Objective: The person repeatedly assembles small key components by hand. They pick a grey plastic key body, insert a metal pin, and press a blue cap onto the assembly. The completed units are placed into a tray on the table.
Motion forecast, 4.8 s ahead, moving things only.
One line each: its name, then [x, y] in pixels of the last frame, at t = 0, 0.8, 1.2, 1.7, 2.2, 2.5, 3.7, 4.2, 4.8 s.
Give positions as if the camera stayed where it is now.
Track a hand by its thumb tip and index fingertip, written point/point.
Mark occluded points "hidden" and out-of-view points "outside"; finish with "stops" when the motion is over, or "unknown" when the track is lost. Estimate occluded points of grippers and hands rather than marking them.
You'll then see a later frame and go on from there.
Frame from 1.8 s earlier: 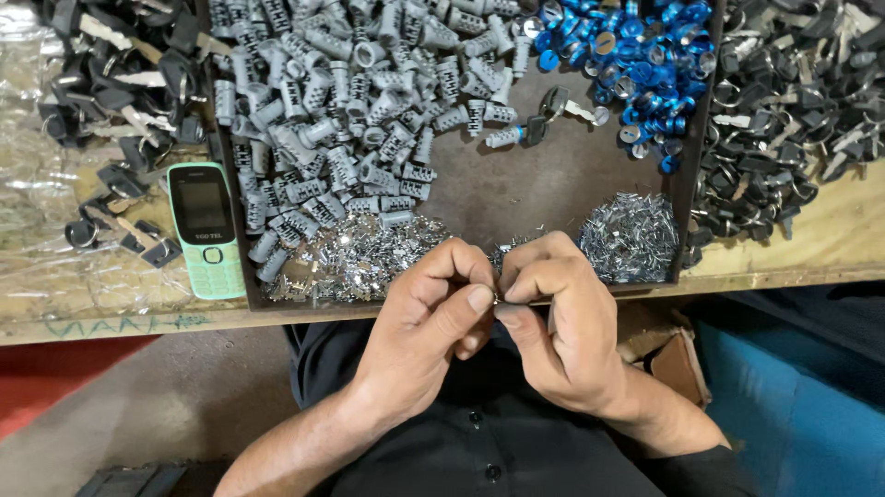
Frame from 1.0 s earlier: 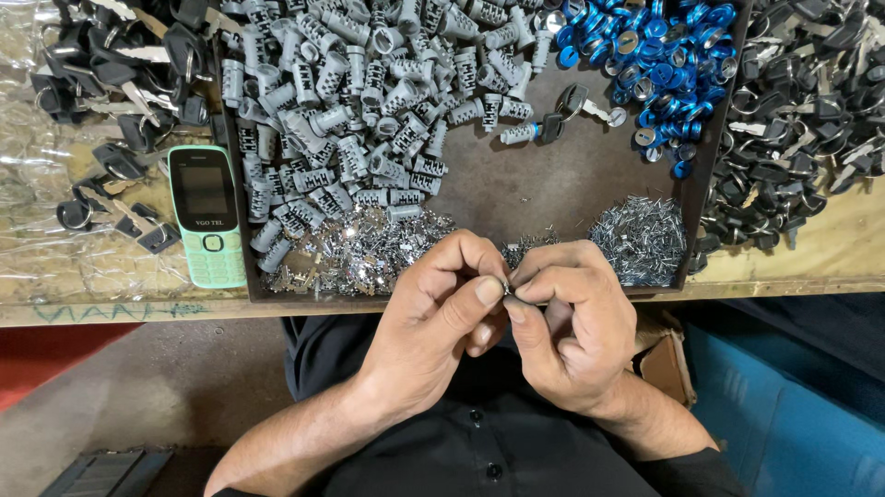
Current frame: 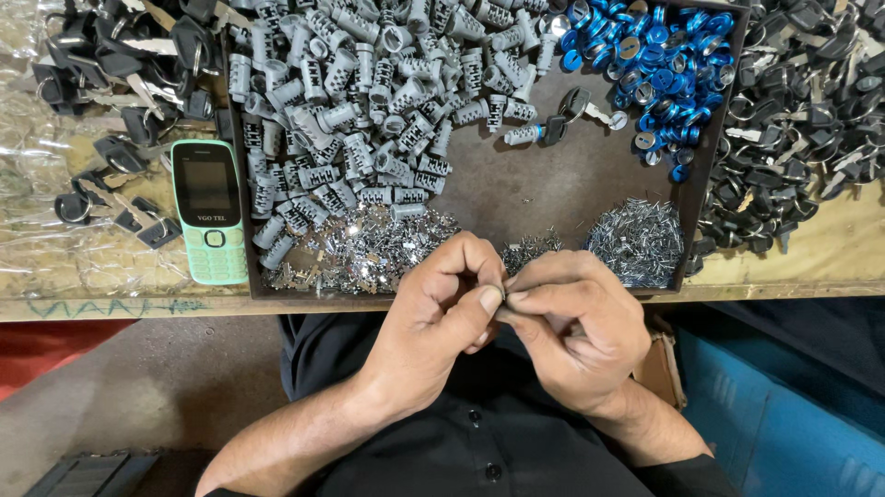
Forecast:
grey lock cylinder: hidden hidden hidden [453, 203] [485, 276] [478, 277] hidden hidden [514, 275]
small metal shutter piece: [503, 295] [455, 281] [382, 278] [419, 268] [469, 273] hidden hidden hidden hidden
left hand: [497, 289]/[490, 291] [450, 285]/[440, 286] [372, 276]/[369, 281] [409, 265]/[407, 272] [461, 278]/[449, 280] [475, 297]/[446, 295] [466, 272]/[463, 264] [484, 285]/[482, 276] [514, 292]/[500, 284]
right hand: [501, 302]/[526, 295] [463, 285]/[477, 267] [400, 157]/[399, 144] [473, 210]/[449, 165] [495, 261]/[481, 244] [500, 274]/[481, 260] [649, 72]/[652, 47] [670, 159]/[665, 142] [528, 288]/[529, 259]

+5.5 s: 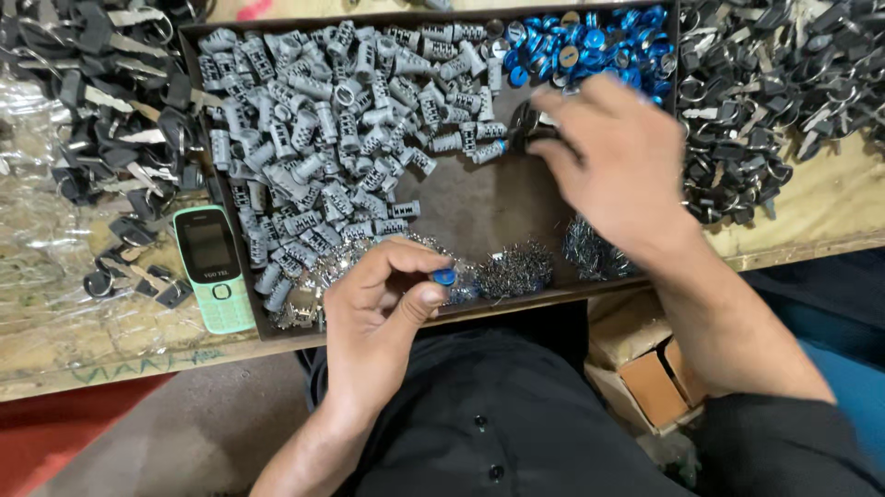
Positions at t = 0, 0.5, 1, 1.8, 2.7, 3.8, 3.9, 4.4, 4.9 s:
grey lock cylinder: [438, 279] [422, 269] [424, 277] [435, 279] [440, 277] [415, 286] [433, 293] [425, 287] [435, 341]
blue cap: [444, 276] [427, 267] [429, 274] [450, 278] [456, 274] [431, 285] [444, 296] [439, 285] hidden
black keys on a ring with a capped cylinder attached: [524, 130] [524, 130] [561, 178] [527, 265] [486, 271] [490, 263] [491, 257] [486, 271] [457, 314]
left hand: [442, 287]/[441, 268] [419, 271]/[427, 256] [421, 280]/[429, 265] [450, 287]/[446, 263] [451, 288]/[440, 260] [417, 281]/[430, 268] [423, 271]/[446, 266] [416, 276]/[441, 272] [434, 343]/[429, 321]
right hand: [545, 134]/[549, 88] [557, 182]/[564, 149] [586, 163]/[582, 154] [539, 262]/[541, 229] [474, 283]/[447, 239] [496, 316]/[474, 284] [454, 327]/[446, 279] [426, 306]/[456, 259] [431, 345]/[399, 267]

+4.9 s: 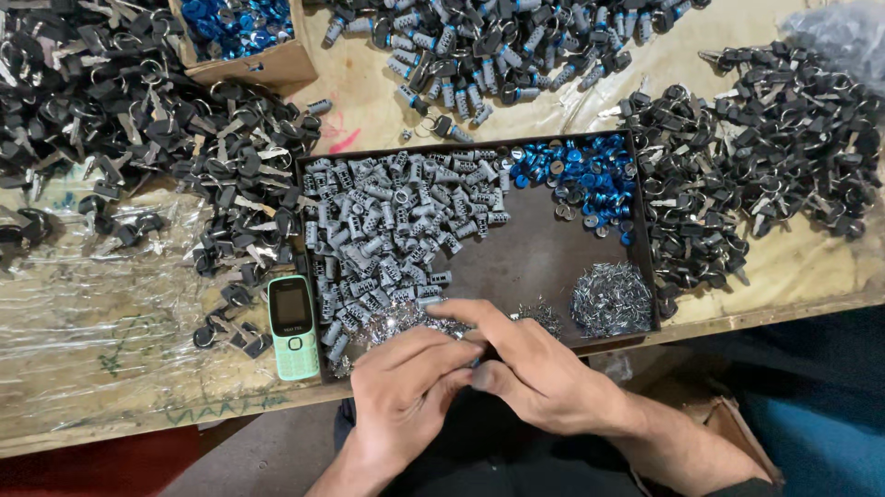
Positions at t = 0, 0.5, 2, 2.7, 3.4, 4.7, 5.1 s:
black keys on a ring with a capped cylinder attached: [487, 353] [646, 142] hidden hidden hidden hidden hidden
small metal shutter piece: hidden hidden [483, 336] [480, 322] [525, 308] [509, 303] [512, 318]
left hand: [472, 368]/[468, 347] [473, 343]/[452, 297] [477, 346]/[475, 341] [476, 328]/[475, 330] [517, 311]/[515, 314] [507, 303]/[505, 311] [508, 316]/[504, 320]
right hand: [470, 365]/[446, 308] [598, 139]/[616, 87] [489, 337]/[494, 325] [540, 283]/[539, 270] [538, 306]/[533, 307] [617, 292]/[618, 282] [633, 294]/[633, 286]

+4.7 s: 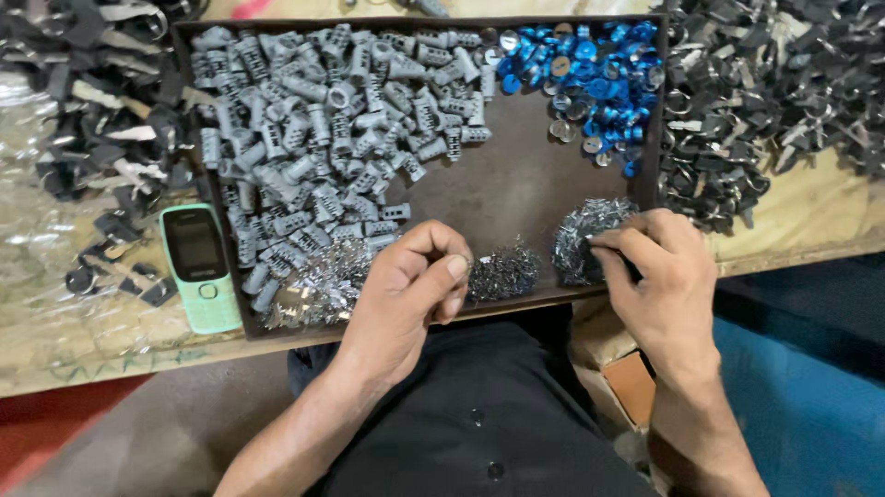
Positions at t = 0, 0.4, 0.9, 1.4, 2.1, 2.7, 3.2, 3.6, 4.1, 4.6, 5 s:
grey lock cylinder: [430, 149] [430, 149] [430, 149] [430, 149] [430, 149] [430, 149] [430, 149] [462, 183] [475, 267] [480, 286] [477, 287]
small metal shutter piece: [466, 261] [467, 281] [476, 284] [490, 282] [481, 278] [480, 281] [400, 251] [400, 259] [448, 279] [453, 294] [453, 296]
left hand: [463, 261]/[460, 270] [463, 279]/[457, 283] [474, 283]/[472, 288] [478, 276]/[477, 284] [466, 276]/[469, 280] [472, 278]/[466, 283] [395, 250]/[393, 260] [391, 258]/[390, 269] [438, 277]/[436, 283] [439, 286]/[437, 295] [440, 290]/[433, 295]
right hand: [602, 246]/[605, 235] [620, 250]/[624, 242] [676, 205]/[663, 219] [495, 295]/[511, 279] [490, 290]/[502, 278] [484, 290]/[500, 279] [455, 173]/[456, 137] [451, 201]/[453, 154] [481, 271]/[467, 246] [472, 288]/[478, 269] [473, 287]/[476, 266]

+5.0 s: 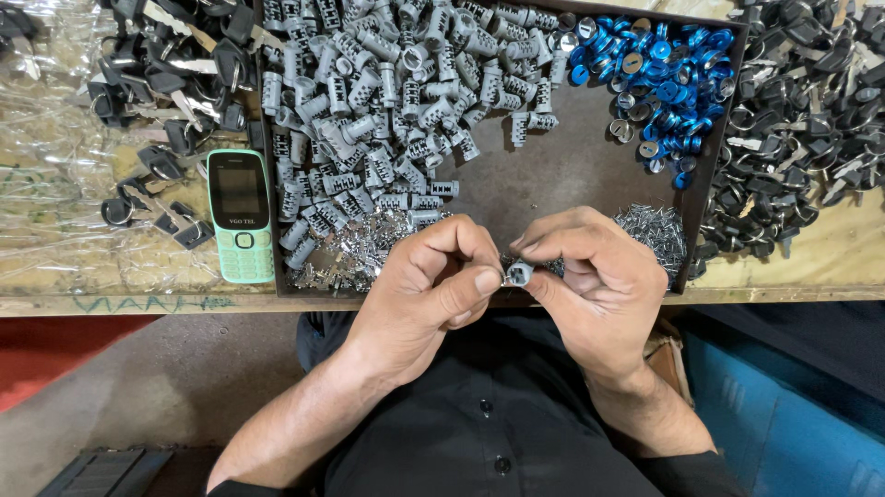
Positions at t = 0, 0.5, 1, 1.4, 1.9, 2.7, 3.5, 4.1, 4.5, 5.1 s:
grey lock cylinder: [519, 275] [510, 288] [513, 287] [519, 276] hidden hidden [495, 283] [471, 278] [471, 274] [475, 264]
blue cap: hidden hidden hidden hidden hidden [579, 131] [505, 286] [497, 273] [498, 273] [498, 266]
left hand: [493, 271]/[482, 275] [502, 290]/[472, 292] [507, 288]/[482, 279] [506, 270]/[496, 265] [477, 254]/[473, 248] [473, 272]/[471, 261] [502, 292]/[487, 282] [496, 281]/[497, 269] [496, 282]/[503, 267] [489, 271]/[502, 257]
right hand: [521, 274]/[531, 251] [517, 280]/[536, 272] [515, 275]/[540, 263] [527, 261]/[550, 259] [529, 222]/[541, 203] [573, 144]/[579, 117] [514, 296]/[507, 265] [562, 270]/[569, 237] [743, 172]/[762, 144] [572, 287]/[582, 248]

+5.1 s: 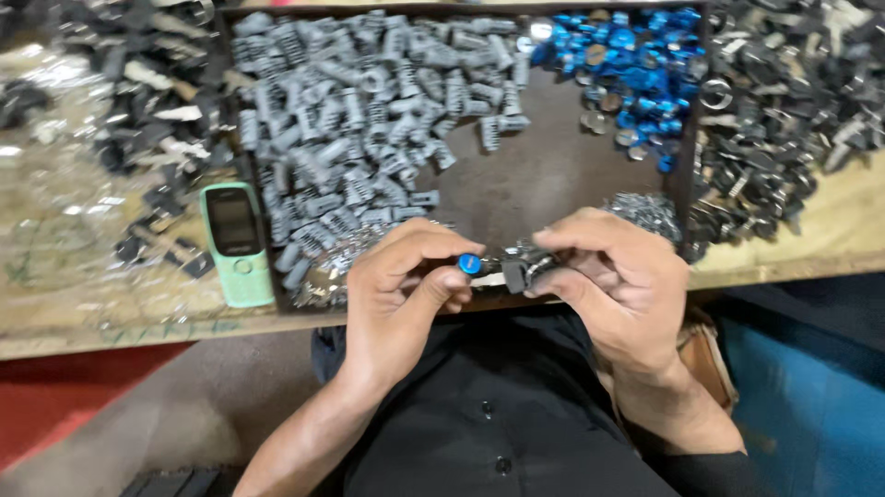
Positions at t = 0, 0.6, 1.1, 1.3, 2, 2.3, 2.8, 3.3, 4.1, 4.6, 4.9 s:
grey lock cylinder: [462, 265] [444, 285] [450, 277] [432, 253] [441, 282] [400, 282] [447, 296] [451, 301] [430, 292] [429, 305] [424, 304]
blue cap: [470, 264] [453, 283] [460, 277] [443, 251] [426, 275] [419, 285] [458, 301] [461, 306] [445, 297] [444, 304] [439, 303]
black keys on a ring: [523, 269] [504, 286] [483, 271] [467, 256] [466, 262] [508, 250] [516, 278] [519, 272] [498, 294] [479, 315] [469, 310]
left hand: [461, 270]/[473, 255] [444, 282]/[452, 255] [452, 277]/[459, 251] [442, 263]/[439, 236] [446, 285]/[437, 265] [402, 285]/[411, 266] [434, 293]/[464, 291] [435, 296]/[469, 301] [428, 298]/[445, 285] [446, 313]/[439, 290] [442, 309]/[432, 291]
right hand: [543, 278]/[548, 239] [497, 303]/[526, 267] [474, 296]/[482, 254] [484, 279]/[480, 235] [478, 273]/[453, 249] [490, 323]/[483, 253] [439, 325]/[470, 280] [440, 342]/[464, 279] [461, 344]/[464, 257] [449, 338]/[444, 255] [425, 362]/[431, 240]

